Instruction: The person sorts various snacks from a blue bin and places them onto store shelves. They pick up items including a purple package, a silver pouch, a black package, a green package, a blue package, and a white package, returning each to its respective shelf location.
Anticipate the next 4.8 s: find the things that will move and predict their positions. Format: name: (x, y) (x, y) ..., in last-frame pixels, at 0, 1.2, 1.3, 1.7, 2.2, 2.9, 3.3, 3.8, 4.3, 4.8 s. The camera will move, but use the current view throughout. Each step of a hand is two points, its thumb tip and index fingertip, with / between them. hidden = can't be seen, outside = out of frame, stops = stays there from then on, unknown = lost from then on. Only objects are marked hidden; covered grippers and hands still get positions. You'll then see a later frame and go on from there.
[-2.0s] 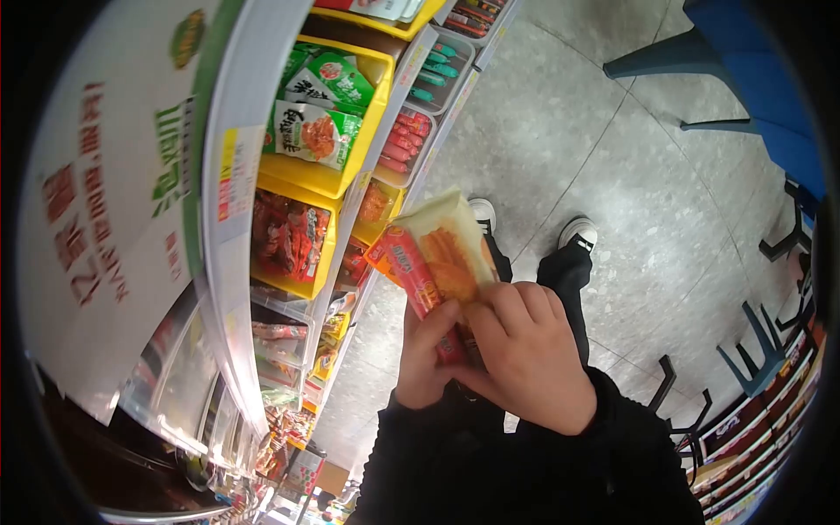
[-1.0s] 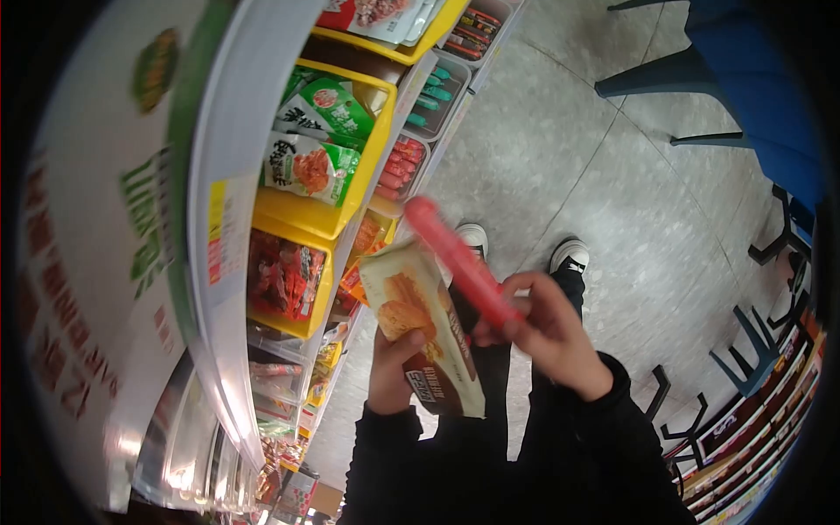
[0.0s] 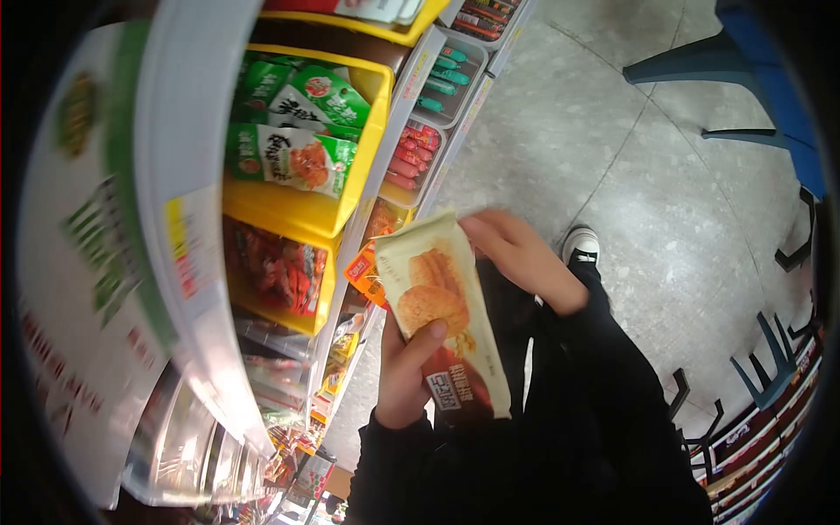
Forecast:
orange and red snack pouch: (370, 278) outside outside hidden hidden hidden hidden hidden hidden hidden
long cream and red biscuit package: (444, 322) outside outside hidden hidden hidden hidden hidden hidden hidden
left hand: (438, 326)/(432, 286) outside outside unknown
right hand: (465, 230)/(458, 232) outside/(677, 496) outside/(672, 522) unknown

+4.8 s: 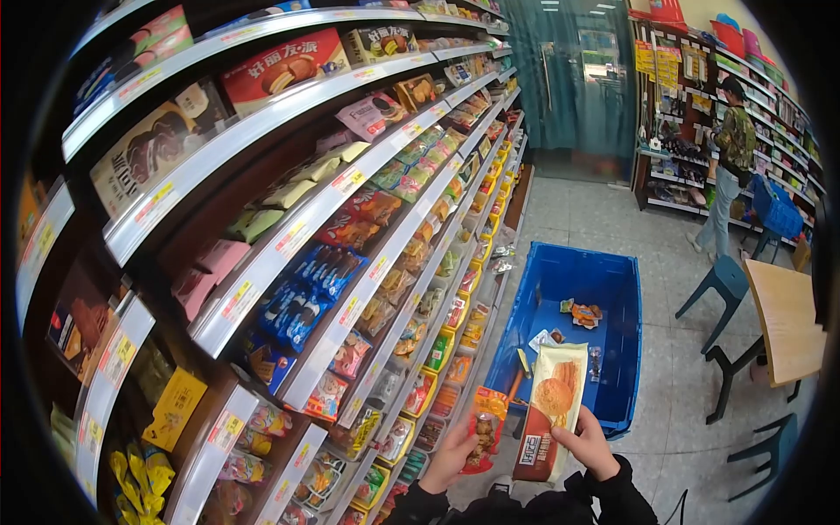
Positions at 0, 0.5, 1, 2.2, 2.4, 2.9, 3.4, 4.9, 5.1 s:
orange and red snack pouch: (484, 428) (568, 384) (580, 372) (630, 328) (637, 317) (630, 285) (607, 230) (552, 175) (549, 170)
long cream and red biscuit package: (551, 412) (605, 355) (613, 372) (657, 315) (661, 305) (654, 277) (630, 225) (568, 165) (566, 171)
left hand: (477, 437)/(478, 412) (570, 421)/(568, 398) (591, 410)/(572, 398) (641, 348)/(639, 344) (646, 334)/(643, 332) (638, 295)/(635, 297) (617, 235)/(613, 239) (566, 177)/(558, 183) (561, 176)/(554, 182)
right hand: (554, 430)/(558, 405) (614, 367)/(607, 350) (653, 322)/(634, 323) (671, 278)/(660, 284) (676, 273)/(665, 276) (668, 255)/(656, 250) (640, 210)/(631, 209) (573, 141)/(563, 158) (561, 153)/(555, 166)

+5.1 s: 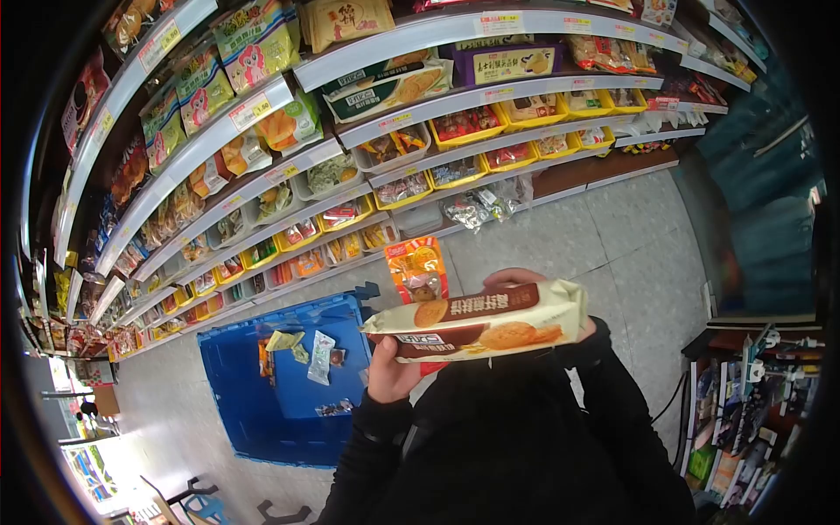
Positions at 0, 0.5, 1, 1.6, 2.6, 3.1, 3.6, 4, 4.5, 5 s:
orange and red snack pouch: (421, 286) (477, 255) (548, 217) (550, 269) (579, 218) (537, 164) (490, 132) hidden hidden hidden
long cream and red biscuit package: (475, 325) (523, 305) (467, 316) (465, 317) (475, 237) (546, 225) (484, 172) (444, 163) (455, 135) (514, 120)
left hand: (380, 340)/(413, 309) (425, 323)/(458, 292) (377, 332)/(408, 305) (390, 321)/(408, 308) (412, 230)/(436, 206) (532, 220)/(536, 211) (474, 170)/(482, 168) (422, 162)/(438, 167) (422, 135)/(437, 132) (442, 125)/(467, 108)
right hand: (516, 298)/(488, 282) (479, 265)/(462, 257) (555, 202)/(540, 204) (542, 288)/(532, 266) (586, 199)/(566, 203) (543, 151)/(526, 160) (487, 132)/(492, 126) (468, 117)/(464, 106) (492, 131)/(490, 124) (572, 158)/(552, 141)

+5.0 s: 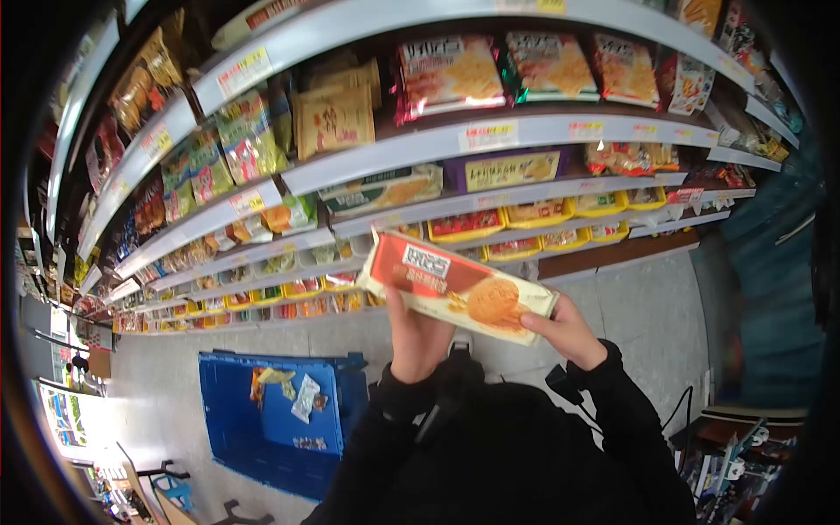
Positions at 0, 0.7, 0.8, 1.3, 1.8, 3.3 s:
long cream and red biscuit package: (457, 287) (514, 277) (508, 258) outside outside outside
left hand: (386, 284)/(424, 255) (404, 286)/(406, 252) (392, 274)/(399, 230) (136, 88)/(124, 66) (186, 53)/(167, 42) (305, 272)/(296, 265)
right hand: (523, 318)/(514, 289) (604, 279)/(587, 250) (609, 268)/(593, 234) outside outside (443, 290)/(403, 210)

